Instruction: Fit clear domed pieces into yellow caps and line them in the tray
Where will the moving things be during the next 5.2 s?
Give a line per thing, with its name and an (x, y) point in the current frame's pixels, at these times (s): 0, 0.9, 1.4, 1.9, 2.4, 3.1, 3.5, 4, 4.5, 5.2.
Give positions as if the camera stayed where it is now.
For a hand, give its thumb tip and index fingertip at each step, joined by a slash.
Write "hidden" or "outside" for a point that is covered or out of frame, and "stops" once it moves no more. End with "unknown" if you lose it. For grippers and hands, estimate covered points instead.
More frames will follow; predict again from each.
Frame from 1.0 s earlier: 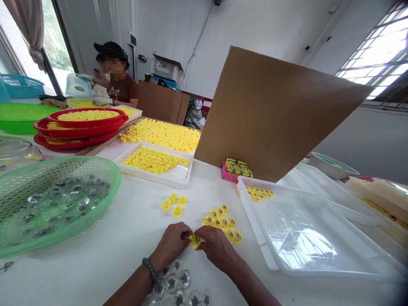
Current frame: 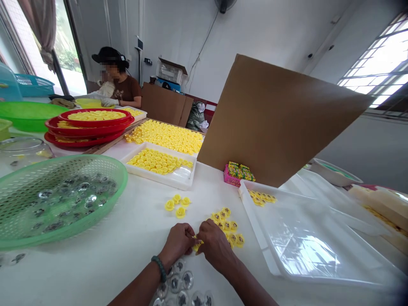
yellow cap: (198, 247) (204, 227) stops
yellow cap: (180, 212) (190, 226) (190, 225) (188, 225) (190, 222) (190, 222) (190, 222) (189, 226) (192, 240) (192, 241)
clear domed piece: (198, 243) (204, 226) stops
clear domed piece: hidden (193, 281) (193, 281) (200, 248) (203, 239) (196, 237) (196, 236) (206, 240) (201, 242) (192, 237)
left hand: (197, 241)/(195, 238) (189, 229)/(192, 220) (187, 228)/(191, 222) (182, 230)/(191, 220) (201, 239)/(198, 242) (198, 230)/(192, 229) (196, 236)/(195, 236) (190, 233)/(193, 218) (188, 247)/(194, 240) (189, 243)/(196, 239)
right hand: (196, 245)/(199, 247) (195, 282)/(187, 280) (200, 263)/(193, 258) (200, 243)/(199, 240) (206, 233)/(204, 237) (198, 237)/(201, 225) (192, 241)/(194, 233) (200, 244)/(200, 234) (202, 249)/(198, 236) (199, 241)/(195, 250)

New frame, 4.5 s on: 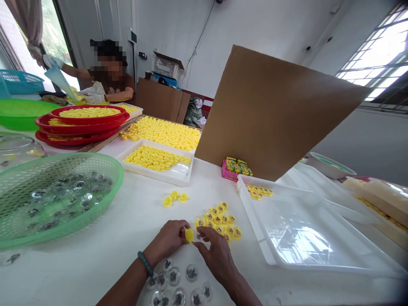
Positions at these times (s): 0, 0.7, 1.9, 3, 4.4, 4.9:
yellow cap: (189, 235) (189, 235) (194, 235) (194, 236) (202, 223) (202, 223)
yellow cap: (168, 201) (168, 201) (168, 201) (168, 201) (169, 203) (189, 223)
clear domed piece: (198, 236) (190, 232) (195, 235) (194, 234) (202, 222) (202, 222)
clear domed piece: (192, 272) (192, 272) (192, 272) (192, 272) (191, 272) (201, 251)
left hand: (185, 241)/(191, 234) (186, 237)/(194, 234) (187, 235)/(195, 235) (187, 236)/(193, 236) (172, 203)/(172, 199) (187, 225)/(192, 215)
right hand: (199, 242)/(195, 231) (197, 235)/(192, 244) (198, 240)/(193, 238) (198, 240)/(195, 236) (192, 262)/(187, 254) (201, 246)/(198, 246)

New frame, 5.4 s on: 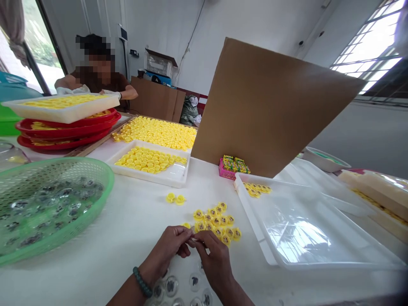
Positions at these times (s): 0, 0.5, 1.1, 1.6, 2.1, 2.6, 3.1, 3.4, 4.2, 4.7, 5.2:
yellow cap: (187, 226) (187, 226) (187, 226) (186, 227) (185, 228) (185, 229) (190, 245) (190, 247) (191, 247) (195, 234) (196, 236)
yellow cap: (180, 200) (180, 200) (180, 200) (180, 200) (180, 200) (180, 200) (180, 200) (180, 200) (180, 200) (180, 200) (176, 207)
clear domed piece: (193, 237) (190, 246) (192, 245) (196, 238) (194, 235) (199, 241) (195, 244) (192, 245) (192, 245) (197, 232) (196, 232)
left hand: (195, 227)/(195, 239) (197, 240)/(194, 230) (196, 242)/(196, 223) (198, 239)/(195, 235) (193, 230)/(192, 234) (180, 230)/(184, 218) (188, 249)/(193, 246) (188, 248)/(192, 245) (185, 249)/(192, 247) (185, 227)/(184, 228) (164, 220)/(165, 209)
right hand: (197, 239)/(194, 242) (193, 253)/(193, 249) (191, 253)/(195, 244) (198, 240)/(202, 244) (195, 237)/(199, 238) (195, 244)/(195, 236) (197, 249)/(191, 238) (196, 249)/(188, 246) (191, 254)/(196, 250) (197, 235)/(198, 239) (180, 204)/(173, 204)

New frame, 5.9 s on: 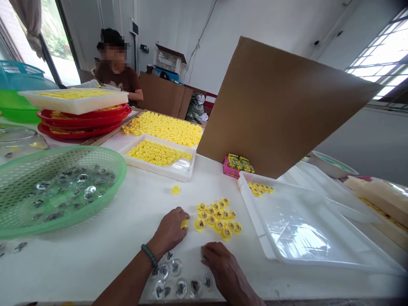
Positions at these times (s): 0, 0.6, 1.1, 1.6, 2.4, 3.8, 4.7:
yellow cap: (184, 224) (187, 224) hidden hidden hidden (195, 240) (202, 233)
clear domed piece: (205, 256) (207, 238) (191, 229) (196, 228) (196, 224) (197, 236) (202, 231)
left hand: (184, 227)/(190, 219) (185, 224)/(194, 216) (196, 222)/(192, 227) (197, 226)/(196, 225) (196, 222)/(194, 224) (189, 237)/(196, 229) (176, 192)/(178, 186)
right hand: (209, 258)/(200, 257) (207, 236)/(203, 235) (192, 232)/(188, 223) (196, 230)/(197, 226) (197, 231)/(198, 218) (199, 242)/(198, 242) (205, 236)/(197, 232)

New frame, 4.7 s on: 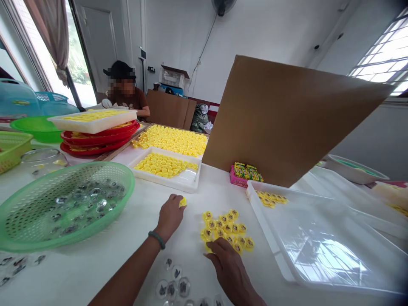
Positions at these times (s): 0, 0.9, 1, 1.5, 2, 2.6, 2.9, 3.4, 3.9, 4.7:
yellow cap: (183, 202) (187, 228) (188, 226) (190, 233) (191, 240) hidden hidden hidden (190, 243) (196, 254)
clear domed piece: (219, 301) (208, 275) (207, 273) (202, 263) (203, 272) (203, 253) (203, 243) (200, 239) (197, 242) (197, 251)
left hand: (182, 204)/(184, 198) (186, 232)/(193, 224) (185, 231)/(193, 222) (181, 236)/(194, 224) (181, 236)/(193, 224) (204, 252)/(205, 253) (203, 243)/(204, 245) (200, 235)/(197, 239) (195, 238)/(194, 230) (192, 253)/(202, 254)
right hand: (212, 252)/(204, 247) (201, 269)/(198, 274) (207, 260)/(202, 258) (208, 271)/(198, 257) (205, 280)/(205, 273) (204, 254)/(208, 256) (205, 240)/(207, 242) (206, 237)/(206, 240) (202, 246)/(198, 235) (204, 256)/(197, 257)

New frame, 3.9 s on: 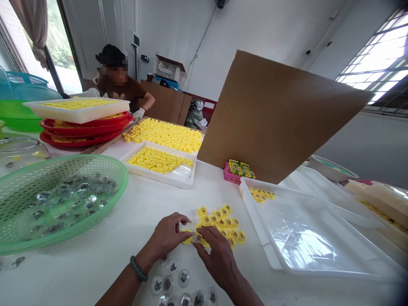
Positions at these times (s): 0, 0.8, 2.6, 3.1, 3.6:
yellow cap: (187, 239) (193, 249) (290, 206) (286, 194) (298, 194)
clear domed piece: (195, 238) (194, 246) (292, 206) (288, 193) (298, 193)
left hand: (192, 233)/(191, 225) (188, 248)/(198, 248) unknown
right hand: (199, 241)/(195, 231) (201, 251)/(193, 252) (283, 204)/(284, 203) (274, 197)/(274, 193) (247, 230)/(248, 220)

